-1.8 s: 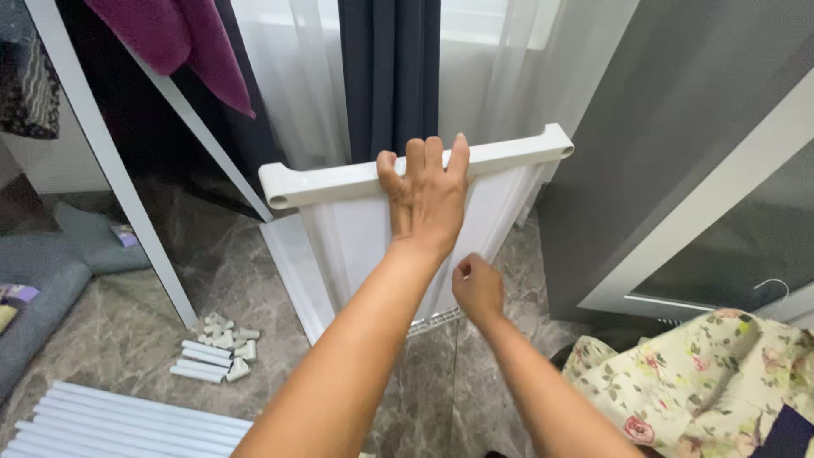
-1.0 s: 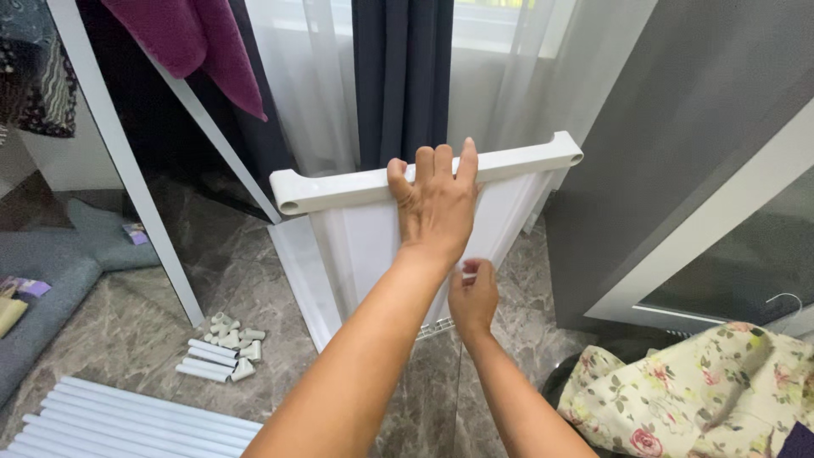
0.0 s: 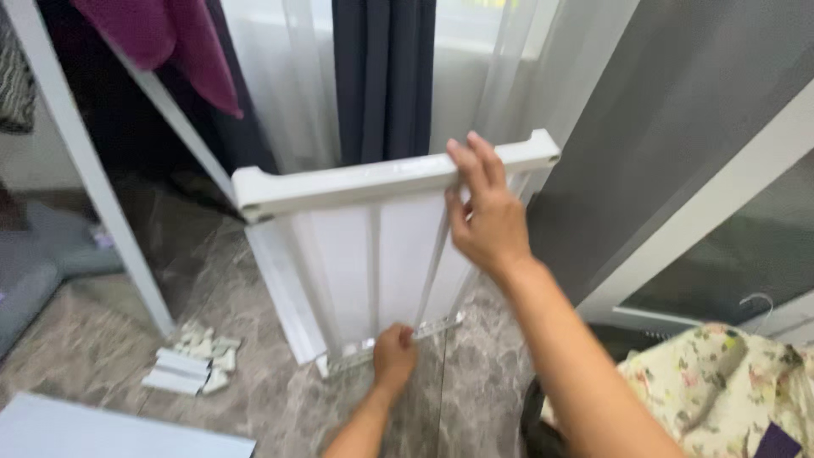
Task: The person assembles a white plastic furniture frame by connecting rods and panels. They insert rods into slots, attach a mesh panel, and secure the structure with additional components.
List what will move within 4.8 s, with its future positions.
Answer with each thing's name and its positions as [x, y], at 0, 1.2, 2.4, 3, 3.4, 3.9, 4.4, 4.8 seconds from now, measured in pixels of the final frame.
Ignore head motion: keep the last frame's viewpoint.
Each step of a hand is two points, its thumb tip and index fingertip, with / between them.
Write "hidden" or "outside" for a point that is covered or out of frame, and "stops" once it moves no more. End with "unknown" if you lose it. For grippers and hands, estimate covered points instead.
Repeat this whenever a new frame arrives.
white fabric shelf panel with rods and end bar: [388, 254] [394, 218] [382, 233] [402, 207] [373, 187] [375, 199] [368, 204] [358, 204]
left hand: [410, 335]/[411, 328] [430, 321]/[429, 313] [417, 327]/[421, 329] [423, 319]/[426, 319] [426, 313]/[419, 318] [420, 325]/[415, 322] [420, 326]/[414, 318] [414, 326]/[409, 317]
right hand: [451, 193]/[449, 145] [464, 178]/[466, 137] [439, 270]/[461, 255] [452, 244]/[451, 248] [460, 234]/[456, 240] [460, 248]/[457, 245] [461, 255]/[459, 250] [458, 257]/[456, 247]

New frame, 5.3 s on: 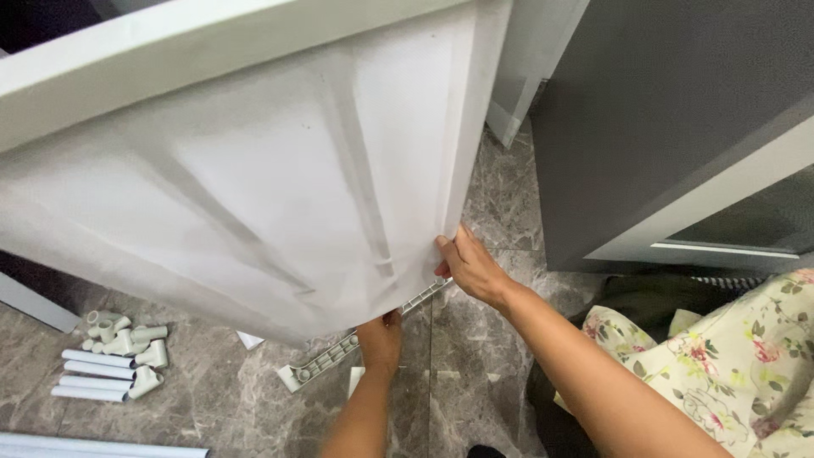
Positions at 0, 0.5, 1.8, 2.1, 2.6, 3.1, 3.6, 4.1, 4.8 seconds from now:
white fabric shelf panel with rods and end bar: [293, 178] [317, 202] [406, 171] [421, 165] [422, 167] [442, 158] [438, 153] [436, 151] [428, 152]
left hand: [397, 311]/[390, 300] [399, 352]/[394, 331] [296, 317]/[293, 293] [295, 315]/[293, 293] [295, 317]/[294, 293] [301, 315]/[297, 295] [300, 315]/[294, 297] [298, 317]/[296, 299] [292, 319]/[291, 299]
right hand: [441, 237]/[434, 228] [445, 253]/[441, 251] [365, 332]/[377, 315] [365, 330]/[372, 320] [366, 333]/[370, 319] [374, 330]/[380, 315] [368, 338]/[376, 320] [370, 329]/[375, 324] [366, 335]/[370, 326]

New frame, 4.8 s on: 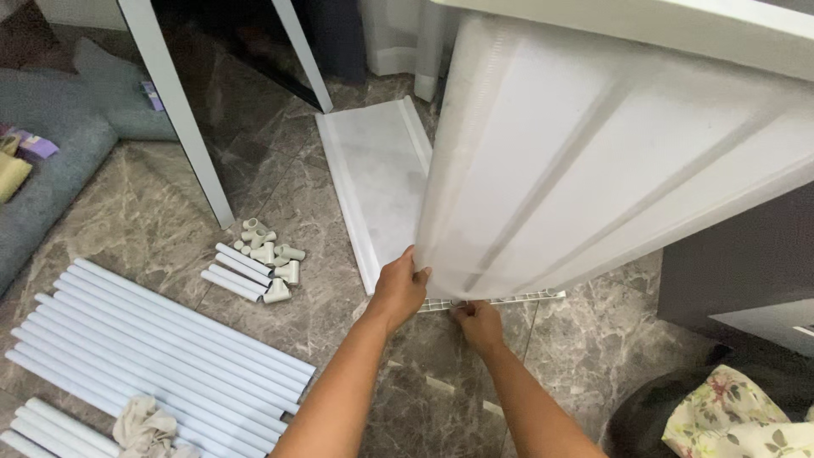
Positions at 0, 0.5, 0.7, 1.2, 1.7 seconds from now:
right hand: [454, 310]/[458, 304] [453, 307]/[458, 305] [450, 306]/[457, 303] [449, 308]/[456, 305] [417, 323]/[417, 312]

